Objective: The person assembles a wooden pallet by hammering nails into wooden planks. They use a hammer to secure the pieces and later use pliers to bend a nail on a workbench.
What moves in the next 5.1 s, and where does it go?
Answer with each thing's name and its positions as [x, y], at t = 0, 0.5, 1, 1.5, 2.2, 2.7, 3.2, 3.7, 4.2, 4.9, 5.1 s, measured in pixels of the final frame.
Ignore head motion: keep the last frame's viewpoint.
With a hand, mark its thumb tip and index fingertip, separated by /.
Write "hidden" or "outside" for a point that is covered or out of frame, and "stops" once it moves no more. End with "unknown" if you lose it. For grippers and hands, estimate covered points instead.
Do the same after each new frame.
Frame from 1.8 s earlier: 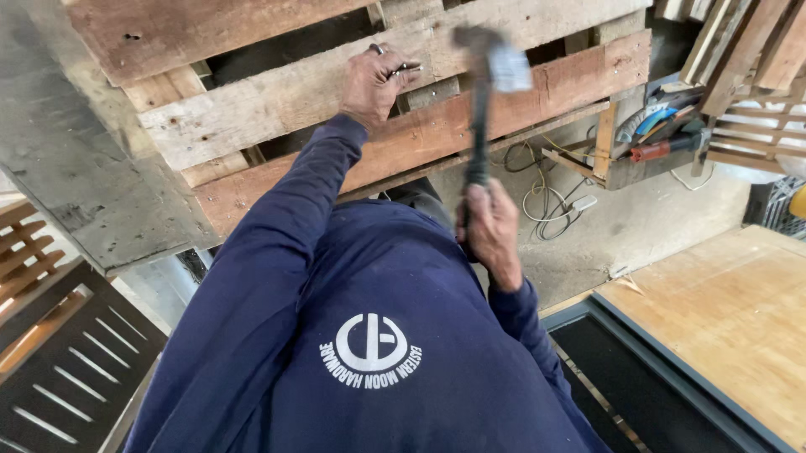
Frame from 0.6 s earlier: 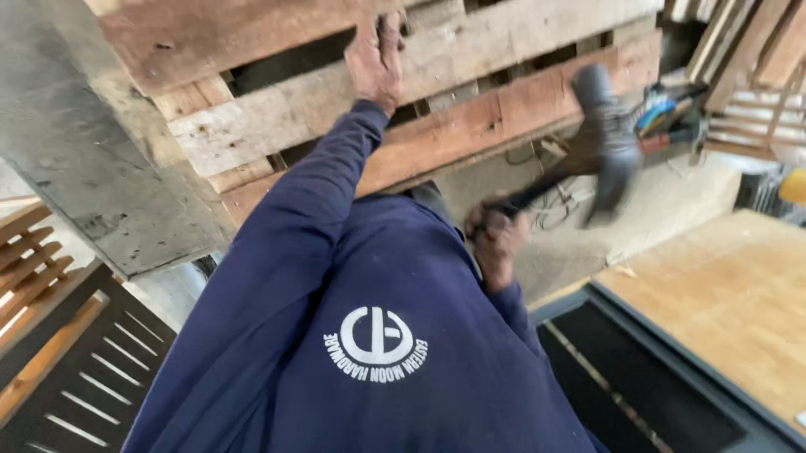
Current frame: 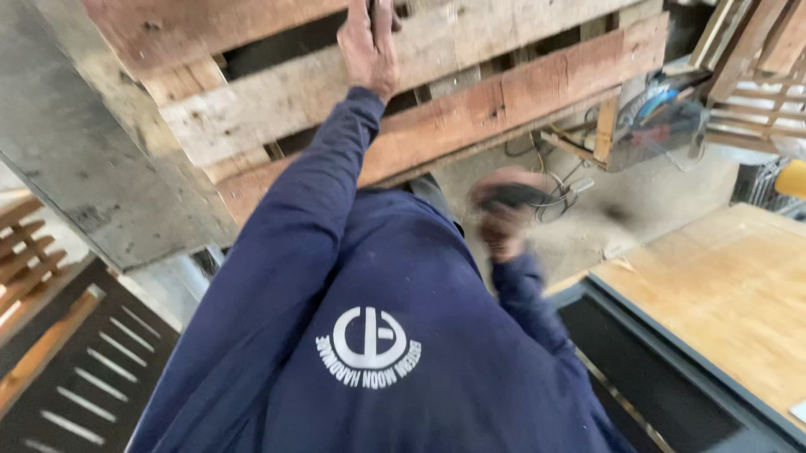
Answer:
claw hammer with black grip: [542, 201] [436, 126] [560, 59] outside hidden hidden hidden outside stops
wooden pallet: [378, 57] [378, 57] [378, 57] [378, 57] [378, 57] [378, 57] [378, 57] [435, 31] [453, 36] outside outside
handful of nails: [393, 18] [384, 13] hidden hidden hidden [244, 248] hidden hidden hidden hidden hidden
left hand: outside outside/[393, 11] [574, 46]/[570, 54] [689, 21]/[680, 17] [405, 178]/[419, 172] [222, 265]/[222, 257] [256, 249]/[255, 243] [383, 149]/[390, 149] [382, 130]/[379, 120] outside outside
right hand: [506, 185]/[488, 178] [438, 172]/[437, 184] [574, 109]/[565, 112] [728, 18]/[733, 16] [446, 198]/[427, 183] [251, 309]/[243, 307] [298, 228]/[295, 227] [493, 130]/[511, 85] [532, 96]/[505, 74] outside outside

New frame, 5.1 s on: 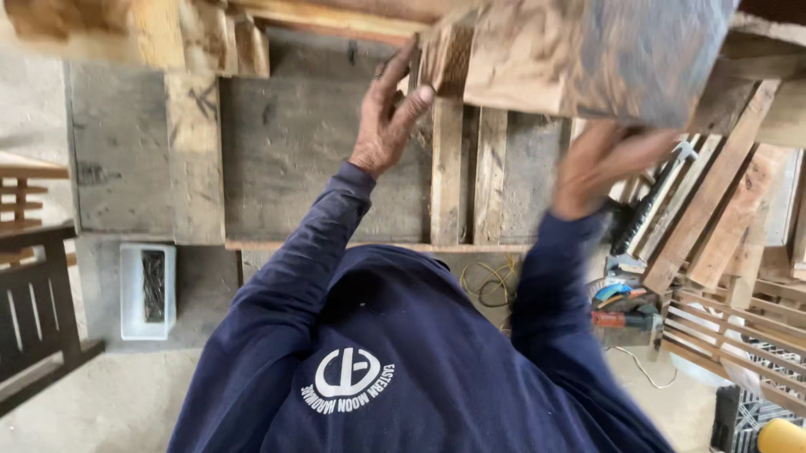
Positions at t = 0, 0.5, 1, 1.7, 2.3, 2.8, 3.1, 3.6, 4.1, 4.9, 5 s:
wooden pallet: [441, 44] [439, 12] outside [414, 50] [401, 78] [397, 151] [402, 147] [362, 154] [364, 158] [428, 148] [428, 148]
left hand: [432, 94]/[413, 39] [430, 5]/outside [447, 40]/outside [425, 41]/[379, 42] [360, 140]/[344, 118] [345, 194]/[337, 154] unknown
right hand: [630, 103]/[661, 80] [460, 68]/[508, 41] [473, 83]/[477, 63] [437, 83]/[441, 78] [389, 154]/[403, 117] [372, 150]/[390, 132] [383, 147]/[390, 142] [361, 207]/[367, 203] [361, 204]/[368, 197] [513, 200]/[517, 191] [593, 196]/[598, 189]

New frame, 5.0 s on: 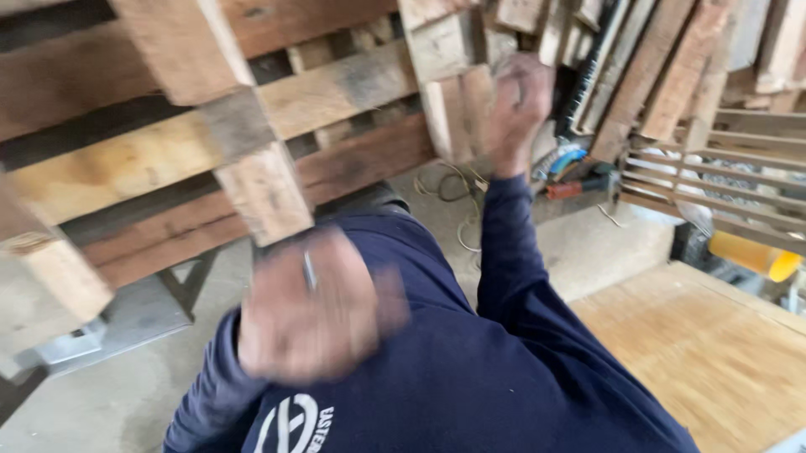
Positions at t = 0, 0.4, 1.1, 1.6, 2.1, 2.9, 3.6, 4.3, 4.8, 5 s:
claw hammer with black grip: [592, 65] [611, 23] [327, 121] [252, 102] [281, 88] [294, 106] [304, 55] [333, 91] outside outside
wooden pallet: [220, 101] [223, 155] [223, 93] [147, 106] [166, 106] [168, 109] [153, 110] [90, 42] outside outside
left hand: [366, 277]/[367, 257] [345, 176]/[331, 155] [233, 172]/[203, 176] [223, 175]/[194, 178] [222, 179]/[201, 182] [201, 201]/[191, 202] [196, 204]/[188, 203] [165, 162]/[160, 160] outside outside
right hand: [503, 78]/[506, 66] [572, 70]/[613, 47] [352, 169]/[363, 153] [247, 135]/[276, 114] [299, 121]/[318, 112] [296, 124]/[323, 103] [316, 103]/[336, 89] [331, 101]/[364, 108] outside outside

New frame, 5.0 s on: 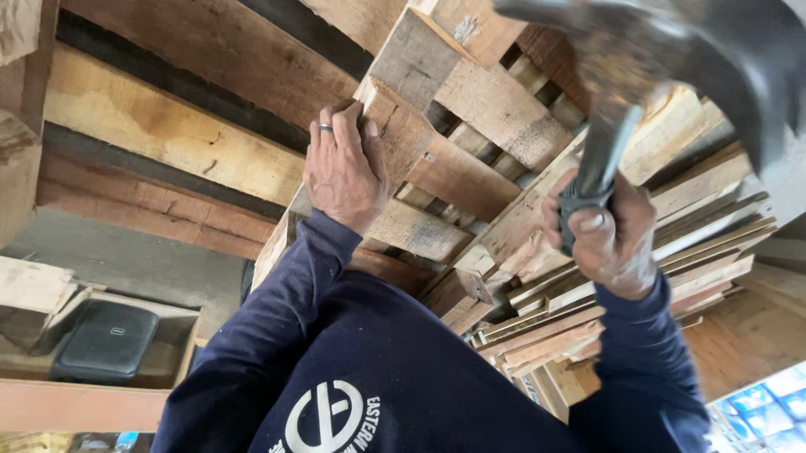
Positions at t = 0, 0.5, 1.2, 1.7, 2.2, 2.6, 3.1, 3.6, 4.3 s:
claw hammer with black grip: [611, 126] [588, 123] [467, 152] [470, 189] [224, 107] outside outside outside outside
wooden pallet: [378, 132] [369, 140] [388, 137] [370, 155] [246, 117] [201, 4] outside outside [101, 77]
left hand: [372, 125]/[358, 105] [370, 131]/[354, 109] [379, 134]/[364, 115] [360, 141]/[347, 127] outside outside outside outside outside
right hand: [585, 218]/[564, 201] [566, 204]/[559, 203] [465, 206]/[463, 210] [438, 245]/[435, 239] [223, 185]/[243, 195] outside/[102, 25] outside outside outside/[53, 145]

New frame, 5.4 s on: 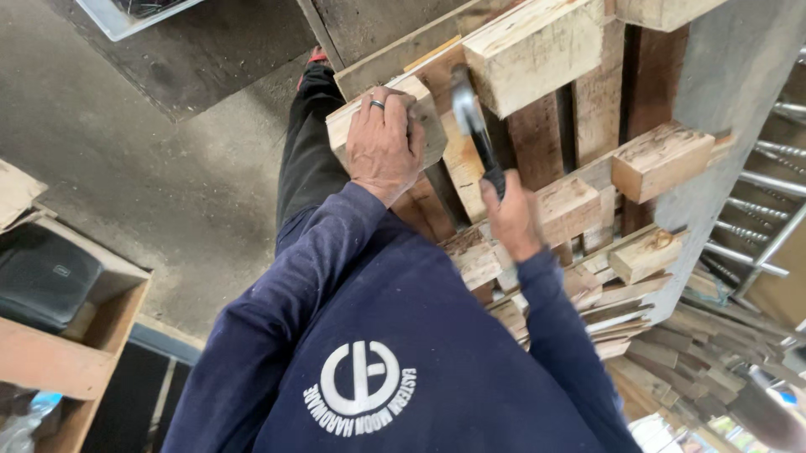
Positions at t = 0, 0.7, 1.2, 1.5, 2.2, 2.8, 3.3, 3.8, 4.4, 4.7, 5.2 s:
claw hammer with black grip: [479, 136] [481, 145] [508, 114] [572, 126] [479, 157] [498, 207] [535, 367] [539, 351] [515, 328] [484, 304] [491, 321]
wooden pallet: [548, 157] [547, 158] [548, 149] [546, 145] [564, 172] [601, 228] [564, 255] [534, 258] [533, 211] [540, 203] [550, 202]
left hand: [413, 123]/[407, 105] [412, 122]/[408, 107] [411, 110]/[410, 95] [411, 116]/[410, 100] [410, 112]/[410, 102] [513, 198]/[529, 188] [494, 333]/[511, 321] [488, 309]/[522, 288] [482, 264]/[534, 224] [509, 160]/[567, 120] [553, 281]/[570, 258]
right hand: [485, 183]/[494, 184] [478, 188]/[479, 193] [520, 173]/[518, 180] [552, 198]/[535, 200] [485, 199]/[488, 193] [493, 268]/[484, 262] [512, 365]/[507, 367] [514, 351]/[518, 355] [485, 329]/[491, 334] [456, 302]/[459, 308] [468, 320]/[466, 323]

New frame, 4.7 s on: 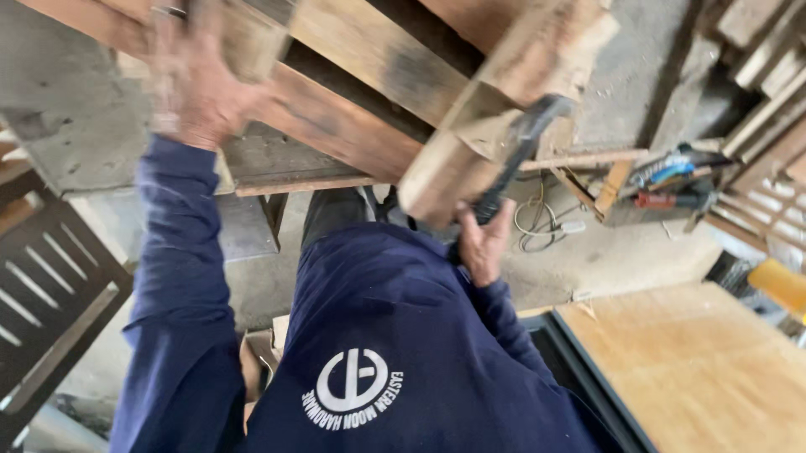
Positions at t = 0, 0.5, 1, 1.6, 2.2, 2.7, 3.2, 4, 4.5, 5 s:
claw hammer with black grip: [510, 166] [565, 159] [584, 107] [562, 89] [624, 58] [607, 76] [540, 165] [533, 217] [606, 205] [496, 180]
wooden pallet: [340, 57] [354, 30] [462, 26] [464, 53] [428, 81] [417, 129] [465, 117] [470, 111] [467, 120] [435, 146]
left hand: [271, 81]/outside [564, 30]/outside [569, 39]/outside [544, 36]/[519, 26] [532, 38]/[516, 26] [511, 52]/[499, 36] [388, 144]/[379, 146] [397, 139]/[389, 151] [399, 142]/[389, 148] [401, 144]/[389, 140]
right hand: [464, 205]/[482, 203] [522, 195]/[529, 195] [570, 153]/[571, 152] [564, 136]/[550, 149] [621, 115]/[609, 125] [599, 121]/[584, 136] [552, 206]/[556, 196] [540, 199]/[546, 182] [550, 227]/[536, 212] [502, 206]/[498, 216]

